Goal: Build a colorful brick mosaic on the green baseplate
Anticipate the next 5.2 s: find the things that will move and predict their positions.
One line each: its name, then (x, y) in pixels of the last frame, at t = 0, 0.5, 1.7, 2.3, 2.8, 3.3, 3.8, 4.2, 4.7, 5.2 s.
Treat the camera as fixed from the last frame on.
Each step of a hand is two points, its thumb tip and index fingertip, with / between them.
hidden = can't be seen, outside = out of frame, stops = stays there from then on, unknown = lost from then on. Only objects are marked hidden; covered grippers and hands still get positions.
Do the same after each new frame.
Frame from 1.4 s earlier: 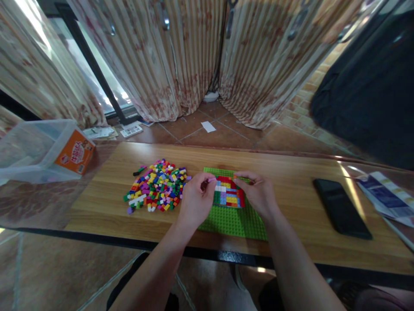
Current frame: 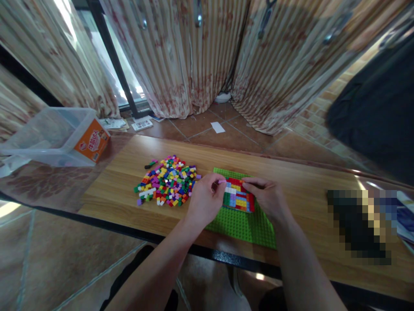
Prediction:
small pink brick: (221, 181) (225, 185) (232, 181) (240, 178) (255, 179) (245, 183) (244, 182) (243, 181) hidden hidden
left hand: (224, 183)/(227, 186) (225, 186)/(229, 187) (231, 185)/(235, 183) (229, 184)/(232, 186) (225, 180)/(227, 182) (225, 181)/(227, 183) (225, 181)/(227, 184) (228, 183)/(232, 184) (230, 186)/(235, 182) (228, 189)/(232, 177)
right hand: (241, 183)/(241, 180) (241, 183)/(240, 181) (236, 184)/(230, 180) (243, 180)/(236, 175) (255, 179)/(250, 179) (245, 182)/(243, 182) (244, 182)/(241, 183) (244, 183)/(241, 182) (234, 186)/(230, 181) (233, 189)/(226, 188)

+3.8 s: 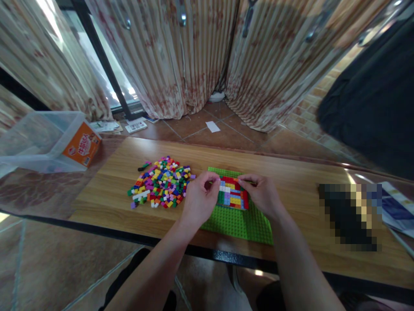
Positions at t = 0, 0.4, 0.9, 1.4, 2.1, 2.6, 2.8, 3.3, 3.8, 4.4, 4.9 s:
small pink brick: hidden (222, 182) (224, 182) (225, 187) (246, 181) (241, 181) (241, 181) (240, 181) (240, 181) hidden hidden
left hand: (218, 181)/(221, 183) (222, 182)/(225, 183) (223, 185)/(228, 180) (222, 188)/(226, 175) (219, 184)/(222, 177) (218, 185)/(223, 178) stops
right hand: (238, 181)/(235, 181) (238, 181)/(235, 180) (227, 184)/(223, 180) (226, 188)/(219, 187) (247, 180)/(244, 180) (241, 180)/(239, 183) (240, 180)/(239, 183) (237, 182)/(238, 182) (237, 182)/(238, 183) (239, 175)/(236, 181) (236, 179)/(235, 181)

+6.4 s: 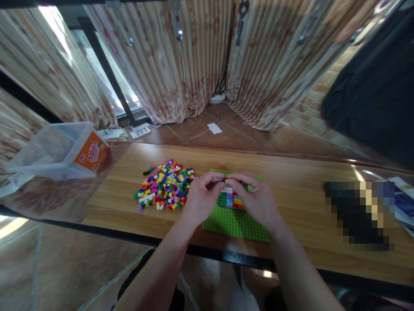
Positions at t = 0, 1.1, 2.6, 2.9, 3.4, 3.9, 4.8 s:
small pale pink brick: (226, 181) (250, 180) (243, 181) stops
small dark purple brick: hidden (217, 177) (220, 179) (221, 179) (228, 182) (253, 181) (247, 186)
left hand: (224, 184)/(227, 179) (216, 179)/(221, 174) (219, 181)/(224, 177) (220, 182)/(224, 176) (228, 185)/(231, 177) (220, 182)/(224, 176) (220, 184)/(225, 178)
right hand: (230, 181)/(224, 180) (253, 180)/(247, 182) (244, 183)/(242, 182) (254, 176)/(251, 174) (230, 185)/(227, 183) (254, 181)/(252, 182) (245, 185)/(248, 182)

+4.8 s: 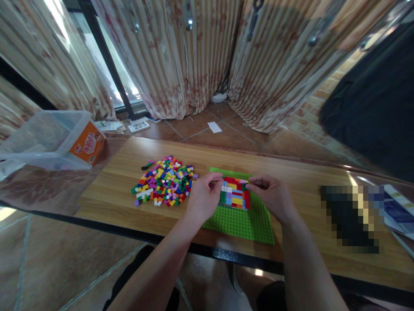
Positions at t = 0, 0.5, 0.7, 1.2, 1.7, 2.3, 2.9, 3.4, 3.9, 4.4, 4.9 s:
small lavender brick: hidden hidden hidden hidden (195, 176) (211, 179) (231, 182) (235, 187) (236, 185) (259, 176) (242, 181)
left hand: (220, 183)/(225, 177) (220, 184)/(225, 177) (220, 185)/(225, 177) (212, 180)/(218, 174) (186, 179)/(192, 176) (194, 176)/(198, 178) (230, 184)/(234, 179) (237, 186)/(233, 172) (236, 186)/(234, 174) (223, 179)/(223, 174) (222, 181)/(223, 177)
right hand: (245, 185)/(248, 183) (244, 184)/(243, 181) (244, 185)/(243, 182) (246, 185)/(244, 180) (258, 179)/(255, 179) (256, 180)/(252, 179) (246, 181)/(240, 178) (235, 190)/(229, 182) (235, 190)/(232, 186) (258, 177)/(259, 176) (241, 183)/(242, 181)

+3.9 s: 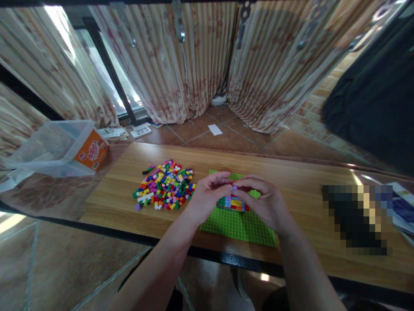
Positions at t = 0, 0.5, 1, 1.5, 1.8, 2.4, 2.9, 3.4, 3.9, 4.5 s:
small lavender brick: (234, 187) (257, 178) (241, 183) stops
left hand: (234, 188)/(232, 176) (222, 181)/(221, 176) (221, 184)/(222, 179) (221, 184)/(222, 180) (221, 184)/(222, 180) (219, 183)/(220, 178) (185, 177)/(189, 174) (191, 190)/(195, 185) (190, 187)/(194, 186) (213, 184)/(213, 179)
right hand: (233, 192)/(231, 188) (257, 178)/(258, 178) (240, 185)/(241, 183) (244, 180)/(244, 177) (241, 180)/(238, 179) (240, 181)/(236, 183) (256, 174)/(248, 178) (251, 179)/(246, 180) (247, 181)/(242, 181) (240, 179)/(236, 178)

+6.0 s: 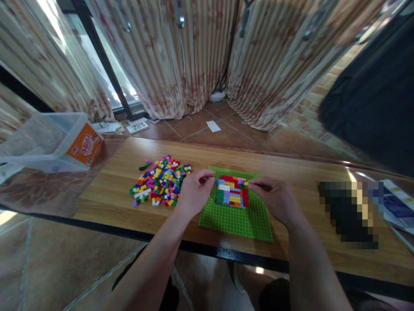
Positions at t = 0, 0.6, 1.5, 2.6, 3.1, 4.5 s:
small blue brick: (216, 181) (216, 181) (217, 181) (231, 182) (248, 182) (243, 187)
left hand: (212, 180)/(217, 176) (212, 180)/(218, 176) (214, 181)/(219, 178) (227, 185)/(231, 182) (220, 181)/(224, 176) (236, 189)/(239, 185)
right hand: (249, 185)/(246, 186) (242, 183)/(241, 183) (243, 184)/(244, 184) (234, 184)/(229, 183) (254, 183)/(249, 184) (246, 187)/(245, 188)

